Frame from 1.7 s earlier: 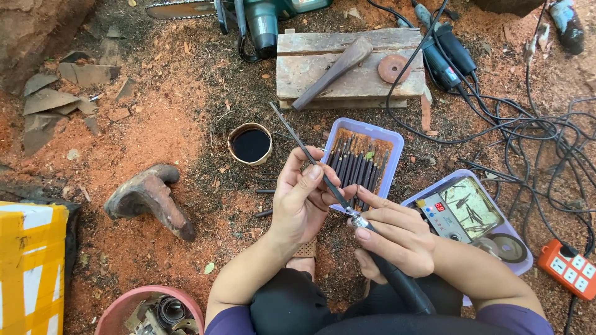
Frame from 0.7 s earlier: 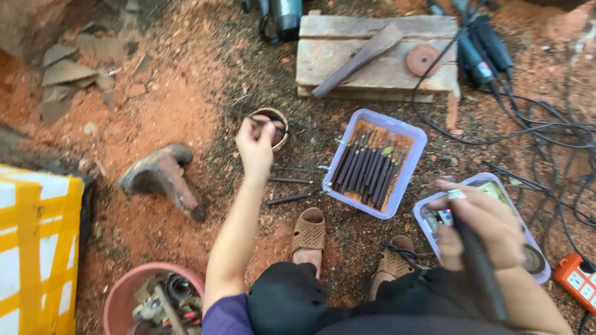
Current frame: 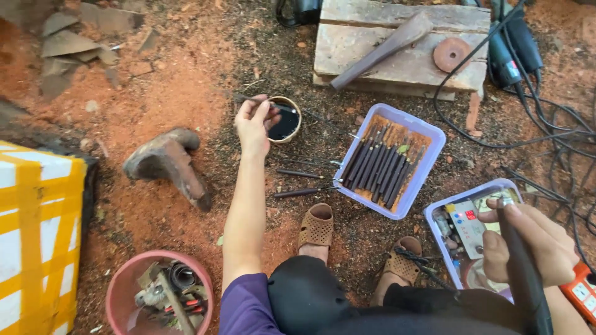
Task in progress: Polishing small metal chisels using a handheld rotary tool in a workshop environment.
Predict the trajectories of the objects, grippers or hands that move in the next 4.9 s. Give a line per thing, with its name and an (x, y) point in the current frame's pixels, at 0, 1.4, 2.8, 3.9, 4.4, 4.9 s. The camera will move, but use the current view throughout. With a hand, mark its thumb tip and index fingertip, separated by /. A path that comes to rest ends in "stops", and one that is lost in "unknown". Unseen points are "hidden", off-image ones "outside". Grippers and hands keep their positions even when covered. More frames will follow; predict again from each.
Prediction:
long dark metal chisel: (267, 104) (347, 162) (348, 174) (346, 175) (346, 176) (276, 134)
black rotary tool handpiece: (523, 265) (468, 326) (454, 320) (454, 321) (456, 320) (515, 298)
left hand: (266, 105)/(265, 100) (363, 185)/(361, 170) (367, 200)/(365, 184) (364, 201)/(361, 186) (364, 202)/(361, 187) (294, 133)/(296, 127)
right hand: (493, 230)/(512, 205) (426, 299)/(426, 288) (414, 291)/(412, 280) (414, 294)/(412, 283) (415, 291)/(416, 281) (473, 259)/(490, 236)

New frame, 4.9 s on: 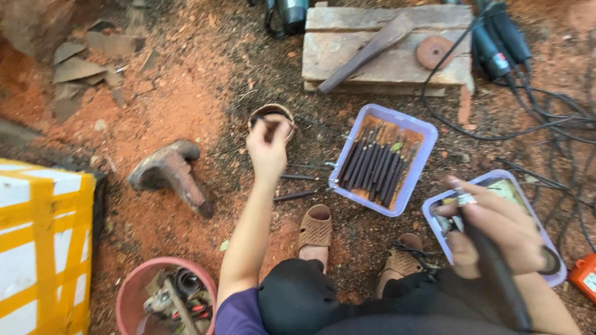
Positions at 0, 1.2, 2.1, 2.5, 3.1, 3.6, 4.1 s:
long dark metal chisel: (269, 128) (302, 108) (348, 140) (354, 143) (364, 144) stops
black rotary tool handpiece: (492, 261) (488, 267) (487, 278) (468, 277) (464, 291) (458, 284) (459, 282)
left hand: (287, 126)/(288, 121) (306, 121)/(316, 86) (340, 141)/(362, 122) (351, 147)/(366, 117) (368, 160)/(382, 129) (374, 167)/(383, 135) (370, 163)/(382, 136)
right hand: (453, 228)/(465, 204) (453, 244)/(469, 216) (451, 246)/(468, 229) (445, 240)/(428, 215) (428, 273)/(445, 260) (424, 264)/(436, 252) (425, 259)/(433, 245)

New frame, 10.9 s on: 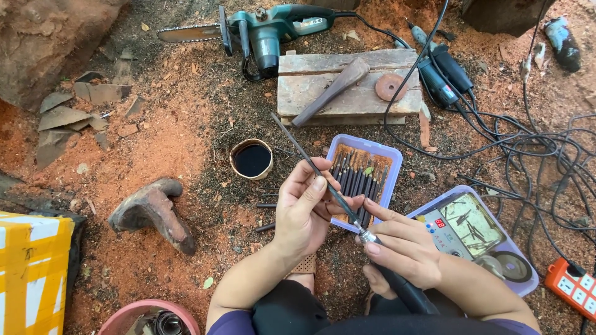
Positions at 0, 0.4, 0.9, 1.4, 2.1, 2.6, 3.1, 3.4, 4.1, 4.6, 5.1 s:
right hand: (370, 264)/(366, 247) (371, 263)/(369, 247) (369, 263)/(367, 248) (369, 263)/(367, 246) (370, 263)/(368, 248) (370, 264)/(369, 248) (369, 264)/(368, 249) (371, 263)/(369, 248) (370, 263)/(369, 249) (370, 264)/(365, 249) (378, 262)/(381, 243)

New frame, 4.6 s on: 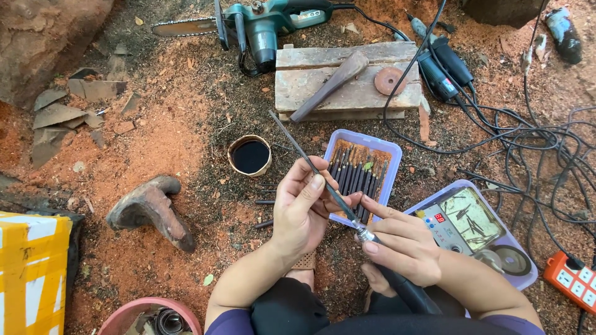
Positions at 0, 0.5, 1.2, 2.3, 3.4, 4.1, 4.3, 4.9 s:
long dark metal chisel: (312, 166) (311, 165) (256, 163) (285, 129) (316, 158) stops
black rotary tool handpiece: (395, 277) (405, 273) (447, 244) (407, 252) (395, 267) (390, 268) stops
left hand: (316, 178)/(323, 165) (315, 178)/(324, 164) (291, 174)/(291, 165) (293, 143)/(298, 123) (317, 169)/(325, 153) (317, 172)/(325, 156) stops
right hand: (369, 262)/(365, 247) (377, 260)/(380, 241) (426, 210)/(425, 200) (381, 237)/(384, 212) (365, 253)/(365, 234) stops

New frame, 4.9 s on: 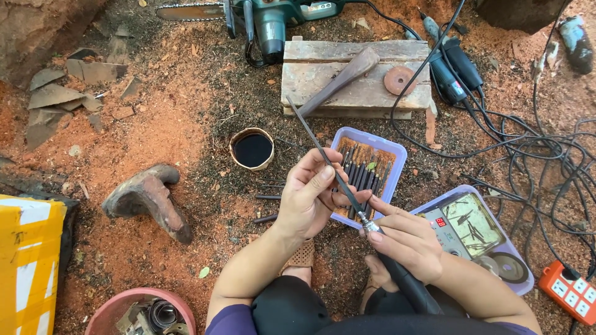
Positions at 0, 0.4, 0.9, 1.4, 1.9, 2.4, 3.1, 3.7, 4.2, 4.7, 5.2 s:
long dark metal chisel: (324, 154) (325, 155) (325, 156) (325, 156) (325, 158) (327, 159) (308, 163) (241, 141) (257, 129) (305, 148) (320, 157)
black rotary tool handpiece: (398, 271) (400, 271) (399, 271) (397, 272) (397, 272) (399, 272) (452, 255) (458, 238) (448, 239) (410, 272) (404, 274)
left hand: (327, 170)/(336, 156) (328, 170)/(335, 158) (327, 171)/(336, 158) (328, 170)/(335, 158) (327, 170)/(336, 159) (327, 170)/(336, 160) (322, 184)/(328, 171) (246, 144)/(248, 142) (248, 127)/(249, 116) (312, 164)/(320, 147) (322, 169)/(332, 155)
right hand: (371, 253)/(371, 237) (371, 252)/(373, 237) (372, 253)/(372, 236) (371, 254)/(369, 237) (371, 254)/(370, 237) (373, 255)/(372, 236) (428, 237)/(441, 215) (435, 219)/(448, 192) (424, 211)/(421, 199) (385, 263)/(387, 239) (377, 260)/(375, 238)

